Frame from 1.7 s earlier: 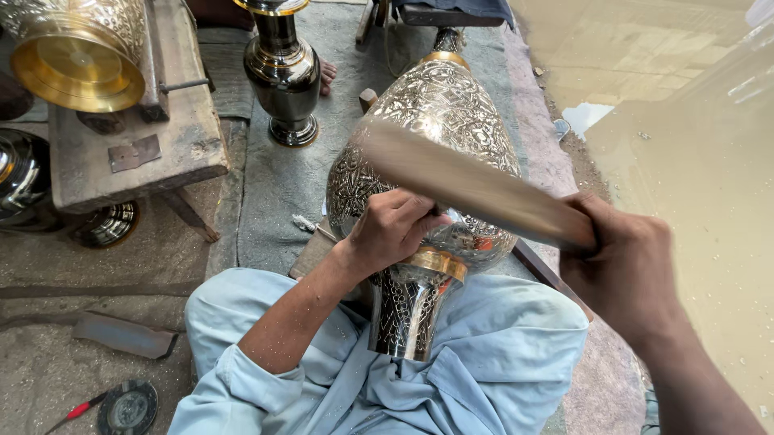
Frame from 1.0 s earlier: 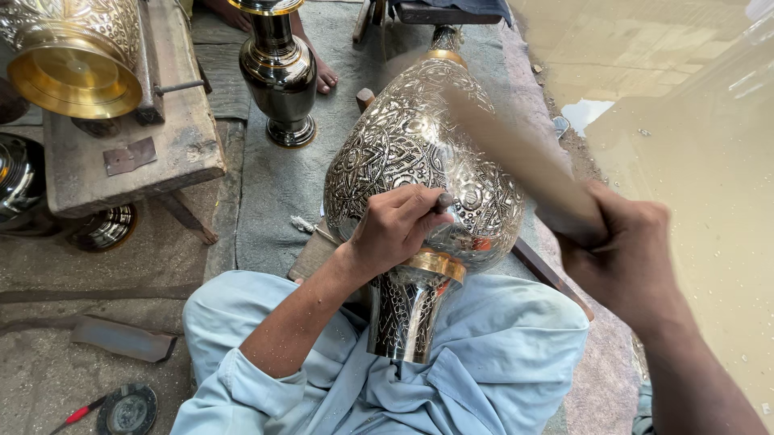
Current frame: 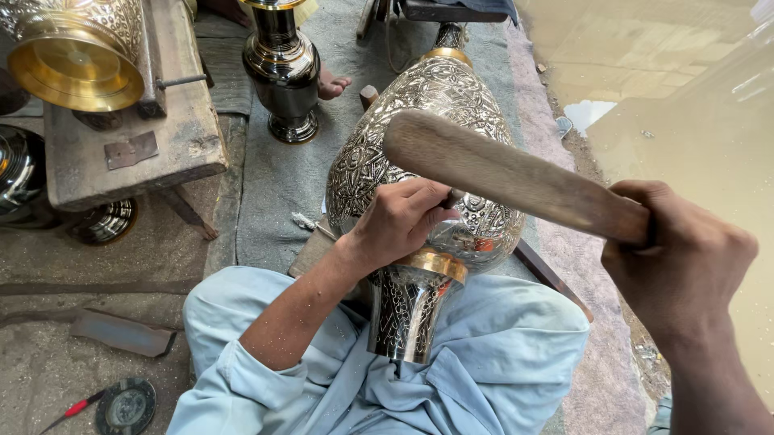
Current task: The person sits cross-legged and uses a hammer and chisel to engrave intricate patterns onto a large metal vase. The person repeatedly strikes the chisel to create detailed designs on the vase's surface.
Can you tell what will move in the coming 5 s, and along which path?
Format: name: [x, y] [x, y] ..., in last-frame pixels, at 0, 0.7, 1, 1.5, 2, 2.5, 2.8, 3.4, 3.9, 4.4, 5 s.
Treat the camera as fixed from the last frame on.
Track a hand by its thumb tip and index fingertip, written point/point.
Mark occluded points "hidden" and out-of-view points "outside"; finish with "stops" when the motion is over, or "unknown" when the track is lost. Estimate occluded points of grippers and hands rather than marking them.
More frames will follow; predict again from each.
flat wooden mallet stick: [518, 178] [558, 307] [523, 211] [519, 215] [725, 210] [597, 207] [536, 193] [591, 252] [610, 253] [645, 262] [644, 237]
small metal chisel: [451, 198] [403, 174] [445, 192] [448, 189] [470, 191] [473, 192] [449, 187] [316, 267] [258, 222] [169, 151] [381, 141]
dark blue cloth: hidden hidden hidden hidden hidden hidden hidden hidden hidden [253, 215] [277, 155]
left hand: [459, 212]/[452, 194] [429, 191]/[422, 177] [453, 210]/[453, 185] [458, 202]/[455, 181] [468, 210]/[477, 183] [468, 210]/[478, 184] [454, 199]/[460, 178] [307, 271]/[306, 265] [336, 300]/[337, 292] [190, 137]/[204, 145] [381, 144]/[388, 123]
right hand: [615, 213]/[608, 191] [513, 301]/[519, 294] [526, 310]/[555, 270] [585, 312]/[603, 267] [606, 276]/[604, 287] [585, 256]/[587, 233] [591, 267]/[601, 253] [551, 312]/[554, 311] [561, 314]/[563, 313] [574, 324]/[577, 323] [565, 284]/[566, 283]

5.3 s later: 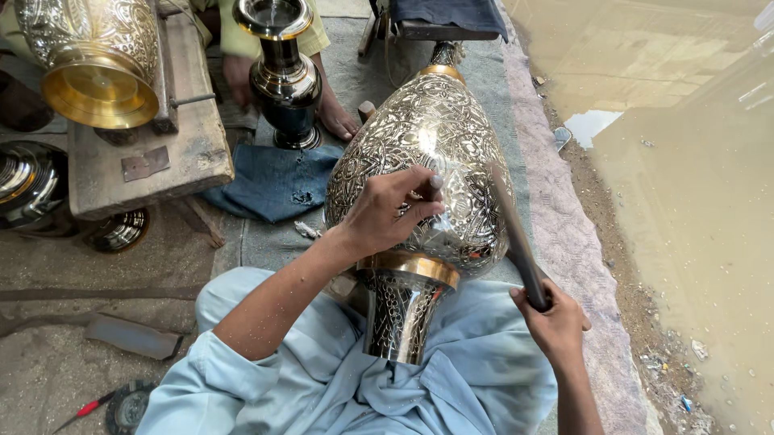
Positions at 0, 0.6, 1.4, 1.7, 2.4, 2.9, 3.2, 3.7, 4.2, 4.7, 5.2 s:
flat wooden mallet stick: [516, 239] [586, 196] [649, 156] [548, 184] [482, 210] [643, 148] [533, 186] [527, 176] [512, 172] [495, 194] [486, 154]
small metal chisel: [433, 187] [450, 210] [453, 218] [451, 215] [441, 220] [453, 210] [450, 209] [447, 212] [441, 211] [440, 209] [431, 208]
left hand: [441, 204]/[434, 188] [445, 228]/[457, 200] [450, 236]/[456, 210] [450, 232]/[455, 207] [448, 236]/[448, 213] [450, 230]/[454, 205] [452, 232]/[454, 204] [449, 227]/[450, 203] [448, 229]/[441, 207] [447, 227]/[441, 204] [442, 223]/[433, 203]
right hand: [516, 292]/[526, 296] [557, 265]/[584, 268] [574, 262]/[577, 253] [579, 253]/[585, 242] [584, 264]/[577, 247] [567, 238]/[573, 224] [566, 235]/[564, 219] [586, 242]/[593, 226] [586, 236]/[581, 233] [590, 245]/[585, 237] [578, 230]/[575, 214]

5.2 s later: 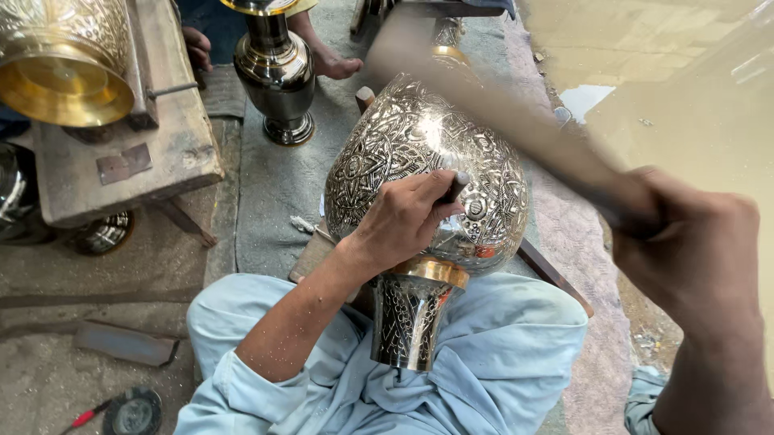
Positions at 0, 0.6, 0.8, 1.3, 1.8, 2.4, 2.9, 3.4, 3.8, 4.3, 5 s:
flat wooden mallet stick: [514, 127] [495, 186] [587, 113] [483, 141] [498, 198] [508, 105] [438, 154] [454, 198] [390, 175] [366, 184] [347, 227]
small metal chisel: [453, 187] [446, 197] [447, 187] [442, 189] [435, 204] [435, 195] [429, 200] [419, 222] [413, 235] [411, 240] [407, 222]
left hand: [467, 204]/[456, 182] [462, 204]/[449, 186] [460, 205]/[448, 184] [456, 204]/[444, 189] [455, 205]/[440, 192] [452, 208]/[437, 194] [448, 212]/[431, 196] [445, 212]/[430, 202] [439, 214]/[425, 200] [437, 215]/[423, 205] [427, 220]/[422, 212]
right hand: [615, 210]/[613, 193] [617, 221]/[608, 200] [619, 216]/[620, 202] [611, 219]/[612, 201] [626, 221]/[617, 210] [603, 210]/[594, 196] [588, 213]/[583, 200] [592, 219]/[586, 202] [583, 214]/[570, 181] [592, 226]/[576, 190] [529, 235]/[547, 209]

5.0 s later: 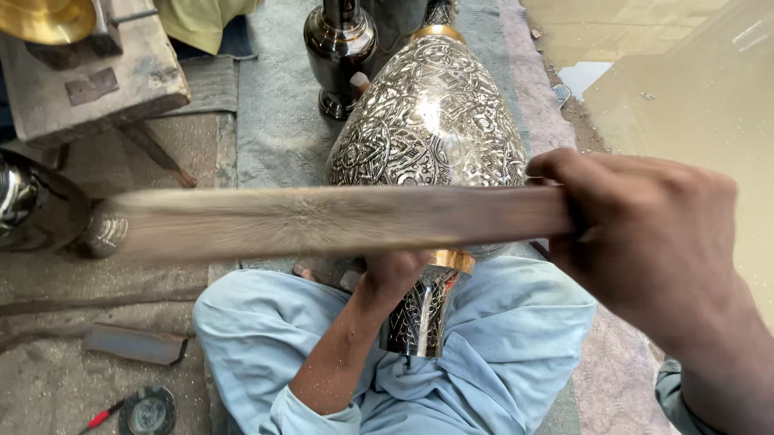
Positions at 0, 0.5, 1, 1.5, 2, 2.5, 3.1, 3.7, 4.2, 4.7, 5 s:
flat wooden mallet stick: [345, 221] [342, 246] [344, 219] [340, 226] [351, 222] [399, 222] [562, 229] [550, 229] [706, 267] [698, 293] [693, 318]
small metal chisel: [404, 213] [400, 201] hidden hidden hidden hidden [385, 198] [448, 182] [467, 180] [504, 217] [505, 218]
left hand: [424, 210]/[419, 202] [429, 216]/[423, 203] [439, 224]/[420, 207] [433, 226]/[416, 208] [435, 230]/[420, 210] [433, 219]/[415, 209] [407, 188]/[397, 172] [456, 199]/[451, 171] [470, 201]/[470, 175] [483, 235]/[511, 212] [484, 236]/[511, 213]
right hand: [528, 220]/[546, 193] [543, 226]/[545, 195] [558, 232]/[544, 205] [542, 222]/[538, 202] [545, 228]/[536, 208] [537, 219]/[546, 208] [522, 266]/[535, 257] [532, 286]/[551, 278] [584, 264]/[592, 264] [581, 297]/[589, 305] [572, 292]/[586, 290]

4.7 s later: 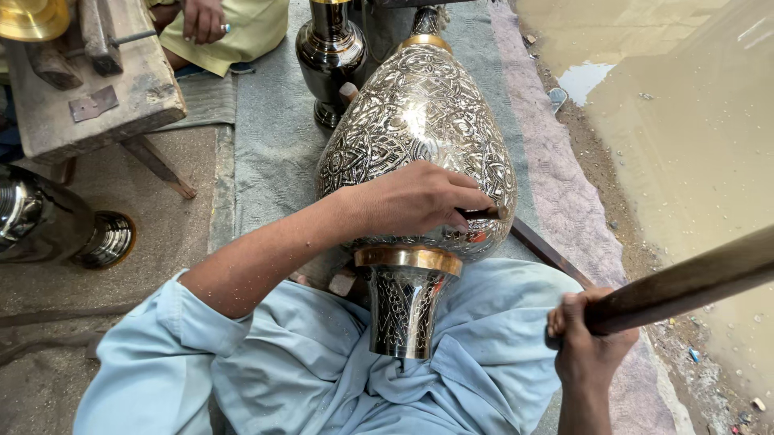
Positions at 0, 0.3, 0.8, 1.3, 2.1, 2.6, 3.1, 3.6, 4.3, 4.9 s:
flat wooden mallet stick: [687, 282] [683, 306] [680, 255] [561, 222] [597, 230] [564, 213] [682, 256] [674, 242] [666, 252] [558, 188]
small metal chisel: [483, 214] [484, 216] [481, 215] [483, 211] [471, 209] [479, 207] [476, 206] [473, 204] [474, 201] [466, 201]
left hand: [464, 233]/[490, 209] [465, 234]/[490, 210] [462, 233]/[484, 209] [463, 231]/[488, 206] [460, 227]/[477, 201] [462, 225]/[481, 200] [462, 223]/[476, 200] [457, 221]/[472, 194] [462, 220]/[479, 192] [455, 220]/[469, 194]
right hand: [570, 292]/[579, 300] [560, 287]/[575, 284] [557, 261]/[565, 257] [574, 276]/[585, 262] [561, 250]/[571, 235] [573, 274]/[582, 257] [576, 236]/[585, 235] [566, 237]/[578, 230] [562, 235]/[572, 239] [570, 244]/[587, 223]

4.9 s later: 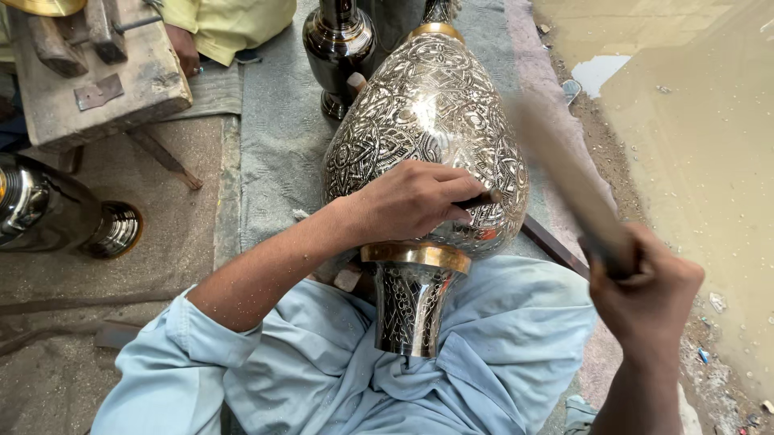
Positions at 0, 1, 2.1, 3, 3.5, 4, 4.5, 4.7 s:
flat wooden mallet stick: [574, 187] [699, 217] [573, 171] [695, 201] [698, 243] [669, 179] [688, 191] [582, 165]
right hand: [586, 245]/[604, 224] [602, 231]/[610, 226] [605, 242]/[618, 220] [586, 233]/[596, 223] [601, 233]/[616, 225] [597, 222]/[605, 216] [584, 221]/[592, 223] [575, 228]/[598, 210]

